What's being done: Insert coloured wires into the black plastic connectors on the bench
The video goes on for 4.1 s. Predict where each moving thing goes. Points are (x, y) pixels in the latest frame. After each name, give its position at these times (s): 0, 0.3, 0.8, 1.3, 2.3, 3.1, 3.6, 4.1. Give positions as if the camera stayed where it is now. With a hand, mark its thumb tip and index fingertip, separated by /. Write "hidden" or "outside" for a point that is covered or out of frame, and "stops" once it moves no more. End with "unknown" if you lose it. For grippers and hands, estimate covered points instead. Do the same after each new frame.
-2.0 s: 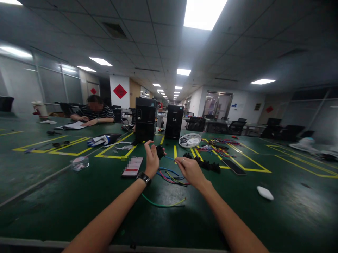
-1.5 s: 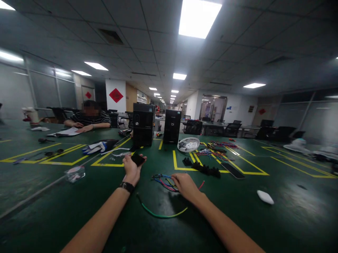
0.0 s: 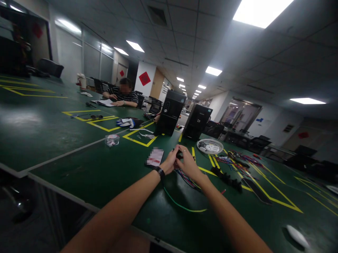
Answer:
black plastic connector: (180, 155) (172, 151) (177, 154) (181, 157) (187, 156) (190, 166) (201, 165) (204, 165)
left hand: (178, 146)/(181, 149) (168, 141)/(174, 145) (175, 144)/(181, 146) (180, 148)/(185, 149) (184, 147)/(187, 149) (185, 153)/(187, 157) (184, 155)/(185, 156) (189, 156)/(189, 157)
right hand: (181, 157)/(179, 145) (167, 182)/(168, 177) (190, 167)/(186, 160) (190, 169)/(185, 160) (202, 165)/(197, 162) (188, 172)/(190, 156) (200, 167)/(201, 158) (211, 166)/(213, 157)

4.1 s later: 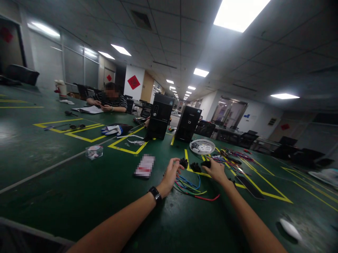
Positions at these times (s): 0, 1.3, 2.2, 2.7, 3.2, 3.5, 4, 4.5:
black plastic connector: (206, 164) (177, 169) (179, 166) (178, 168) (178, 169) (177, 165) (171, 163) (175, 172)
blue wire: (194, 186) (179, 186) (187, 167) (185, 169) (185, 168) (181, 172) (178, 175) (185, 186)
left hand: (178, 161)/(180, 161) (173, 158)/(174, 156) (171, 159)/(173, 156) (171, 159)/(173, 156) (171, 160)/(173, 157) (177, 162)/(173, 158) (173, 157)/(168, 155) (178, 162)/(174, 159)
right hand: (203, 167)/(205, 158) (188, 188)/(184, 189) (189, 170)/(183, 165) (187, 171)/(181, 166) (187, 171)/(181, 166) (184, 173)/(177, 166) (179, 184)/(179, 179) (191, 192)/(184, 189)

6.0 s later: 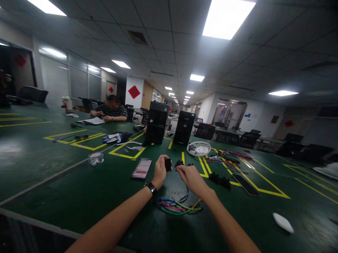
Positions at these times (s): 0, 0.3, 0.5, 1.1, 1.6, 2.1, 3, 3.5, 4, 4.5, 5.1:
black plastic connector: (168, 164) (147, 159) (162, 163) (174, 173) (200, 167) (197, 172) stops
black plastic connector: hidden hidden hidden hidden hidden (212, 175) (163, 170) (165, 170) (166, 170) (162, 165) (162, 165)
blue wire: (186, 188) (184, 188) (172, 182) (175, 182) stops
blue wire: (169, 200) (169, 200) (169, 200) (169, 200) (169, 200) (169, 200) (169, 200) (172, 186) (172, 188) (182, 170) (179, 170)
left hand: (162, 157)/(168, 159) (142, 152)/(146, 153) (156, 154)/(161, 156) (173, 162)/(176, 162) (184, 185)/(187, 178) (181, 178)/(186, 172) (160, 157)/(166, 159) (161, 157)/(168, 159) (163, 157)/(172, 159) (157, 155)/(163, 156) (157, 156)/(161, 157)
right hand: (177, 171)/(173, 174) (177, 172)/(174, 172) (176, 173)/(172, 172) (179, 181)/(176, 166) (202, 173)/(200, 164) (213, 176)/(209, 166) (183, 203)/(178, 202) (183, 182)/(182, 186) (184, 184)/(180, 185) (187, 173)/(183, 170) (186, 174)/(181, 171)

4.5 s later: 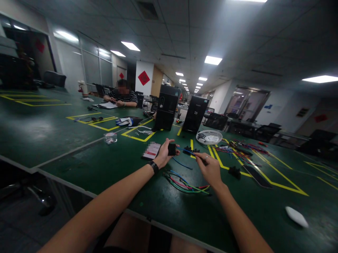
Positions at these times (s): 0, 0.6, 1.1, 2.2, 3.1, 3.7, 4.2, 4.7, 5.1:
black plastic connector: (172, 149) (172, 148) (172, 148) (172, 151) (190, 152) (202, 153) (217, 163) stops
black plastic connector: (234, 172) (234, 172) (234, 172) (234, 172) (234, 172) (234, 172) (234, 172) (221, 152) (176, 145)
blue wire: (192, 154) (189, 154) (187, 153) (181, 165) (192, 153) (182, 171) stops
right hand: (197, 158)/(193, 155) (196, 159)/(191, 155) (195, 160)/(190, 156) (189, 163)/(186, 166) (195, 157)/(194, 159) (202, 160)/(202, 148) (219, 165)/(222, 155) (217, 157)/(222, 148) (186, 159)/(186, 151)

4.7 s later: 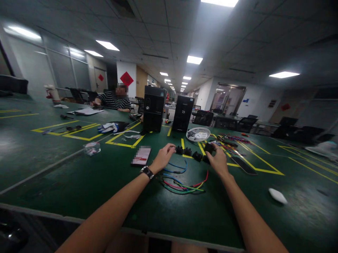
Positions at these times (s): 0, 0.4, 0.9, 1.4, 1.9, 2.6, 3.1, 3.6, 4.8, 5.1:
black plastic connector: (210, 148) (166, 147) (165, 149) (172, 152) (173, 152) (168, 151) (171, 153) (155, 140) (219, 161) (220, 163)
blue wire: (172, 179) (172, 179) (170, 172) (180, 158) (181, 157) (177, 156) (179, 155) (171, 157) (174, 161) (174, 161)
left hand: (175, 148)/(177, 148) (167, 142)/(170, 144) (163, 141)/(168, 143) (171, 146)/(176, 144) (173, 146)/(176, 145) (176, 151)/(174, 147) (167, 141)/(170, 144) (145, 135)/(151, 133) (174, 155)/(178, 154) (170, 153)/(175, 151)
right hand: (207, 153)/(211, 144) (178, 160)/(177, 152) (171, 175)/(170, 177) (180, 158)/(177, 160) (183, 157)/(178, 157) (180, 160)/(176, 159) (183, 157)/(182, 163) (178, 160)/(177, 162) (213, 160)/(220, 153) (189, 154)/(187, 145)

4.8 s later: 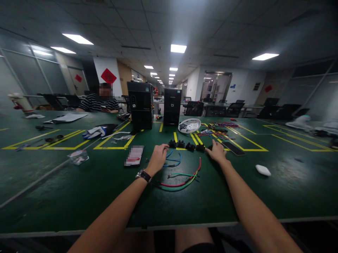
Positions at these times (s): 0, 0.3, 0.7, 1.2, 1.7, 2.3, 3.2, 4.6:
black plastic connector: (172, 144) (172, 144) (173, 146) (183, 146) (195, 146) (195, 146) (168, 147) (166, 149)
left hand: (166, 149)/(170, 148) (161, 149)/(167, 146) (158, 149)/(163, 146) (156, 146)/(161, 144) (159, 147)/(164, 145) (166, 150)/(169, 148) (170, 145)/(169, 141) (170, 145)/(169, 142)
right hand: (205, 148)/(211, 141) (181, 146)/(178, 137) (176, 145)/(171, 142) (188, 148)/(186, 146) (176, 165)/(175, 167) (197, 148)/(195, 145) (187, 142)/(183, 137) (175, 155)/(169, 149)

